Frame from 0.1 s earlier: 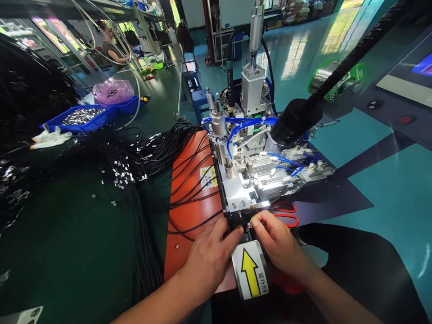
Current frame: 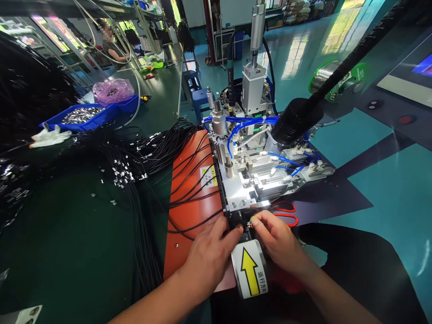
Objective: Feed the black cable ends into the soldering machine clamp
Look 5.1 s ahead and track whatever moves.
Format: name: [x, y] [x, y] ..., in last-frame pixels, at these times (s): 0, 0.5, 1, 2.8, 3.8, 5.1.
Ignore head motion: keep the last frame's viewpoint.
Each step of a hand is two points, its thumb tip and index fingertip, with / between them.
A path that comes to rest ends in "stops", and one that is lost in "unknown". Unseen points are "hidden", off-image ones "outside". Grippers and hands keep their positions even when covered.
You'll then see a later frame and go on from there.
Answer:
black cable: [185, 234] [185, 234] [186, 234] [207, 222] [189, 228] [189, 228]
black cable: hidden hidden hidden hidden [167, 270] [183, 247]
left hand: [232, 240]/[241, 230] [235, 239]/[243, 231] [233, 239]/[243, 230] [203, 229]/[213, 214] [149, 231]/[161, 232] [248, 246]/[252, 247]
right hand: [256, 218]/[257, 231] [254, 228]/[257, 238] [256, 225]/[258, 235] outside outside/[200, 297] [259, 240]/[257, 241]

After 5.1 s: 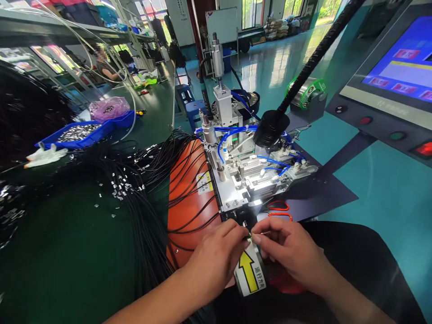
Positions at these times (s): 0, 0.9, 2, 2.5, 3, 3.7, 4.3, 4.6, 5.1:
left hand: [245, 244]/[248, 244] [239, 241]/[242, 247] [235, 237]/[242, 244] [237, 237]/[242, 244] [238, 240]/[242, 245] [237, 237]/[241, 244] stops
right hand: [254, 237]/[252, 238] [266, 239]/[263, 229] [262, 238]/[256, 226] [264, 240]/[256, 230] [264, 235]/[255, 228] [258, 233]/[257, 237] [255, 234]/[256, 233] [258, 228]/[256, 226] [250, 231]/[249, 232]

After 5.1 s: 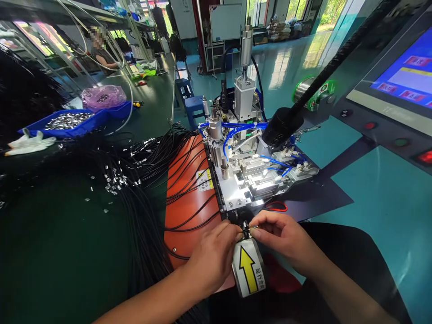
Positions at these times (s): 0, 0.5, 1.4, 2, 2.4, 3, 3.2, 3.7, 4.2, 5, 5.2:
left hand: [235, 237]/[240, 246] [236, 235]/[240, 245] [235, 236]/[240, 240] [234, 233]/[240, 232] [231, 231]/[239, 232] [226, 234]/[236, 235] [226, 235]/[235, 237] stops
right hand: [252, 232]/[250, 231] [249, 229]/[251, 234] [255, 219]/[256, 229] [250, 216]/[253, 230] [248, 216]/[249, 228] [248, 216]/[252, 229] [248, 216]/[252, 230] [250, 225]/[253, 237] [250, 226]/[252, 237] [252, 221]/[245, 226] [253, 222]/[245, 223]

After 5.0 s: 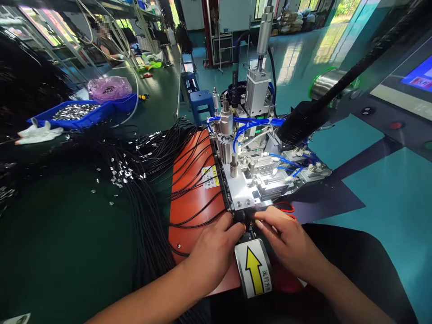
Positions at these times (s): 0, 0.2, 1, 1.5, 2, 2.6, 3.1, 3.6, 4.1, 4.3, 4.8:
black cable: [183, 254] [182, 254] [181, 255] [181, 254] [179, 254] [188, 245] stops
left hand: [235, 235]/[241, 238] [233, 234]/[241, 238] [234, 242]/[246, 230] [232, 239]/[239, 237] [221, 260]/[232, 232] [243, 252]/[255, 246] [247, 246]/[254, 239] [244, 243]/[246, 247] stops

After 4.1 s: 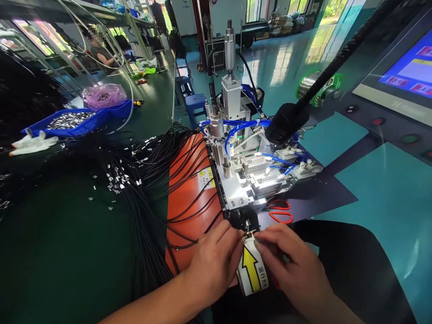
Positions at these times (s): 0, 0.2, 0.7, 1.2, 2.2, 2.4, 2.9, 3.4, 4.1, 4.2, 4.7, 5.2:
left hand: [240, 240]/[242, 245] [239, 240]/[241, 245] [238, 241]/[239, 246] [238, 241]/[241, 251] [241, 243]/[244, 248] [239, 240]/[242, 248] [239, 239]/[239, 248] [239, 239]/[241, 247] [241, 239]/[244, 245] [240, 240]/[244, 245] [242, 239]/[247, 238] [235, 236]/[244, 229]
right hand: [260, 245]/[253, 239] [254, 239]/[252, 240] [252, 240]/[249, 243] [249, 240]/[249, 240] [250, 237]/[249, 235] [259, 229]/[256, 230] [248, 235]/[251, 237] [245, 232]/[251, 239] [257, 223]/[262, 234] [254, 224]/[260, 236] [254, 222]/[259, 235] [252, 215]/[255, 227]

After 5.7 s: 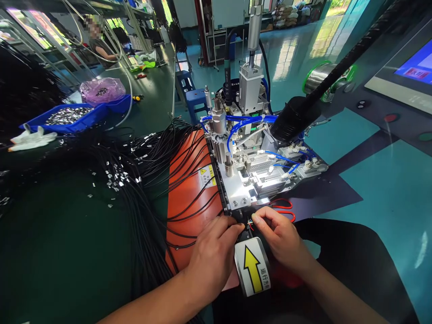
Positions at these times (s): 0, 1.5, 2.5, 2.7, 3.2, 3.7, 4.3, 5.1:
right hand: [253, 215]/[256, 227] [254, 216]/[256, 226] [255, 218]/[254, 227] [254, 217]/[255, 228] [255, 226]/[256, 238] [255, 225]/[256, 235] [259, 218]/[253, 221] [255, 220]/[253, 225]

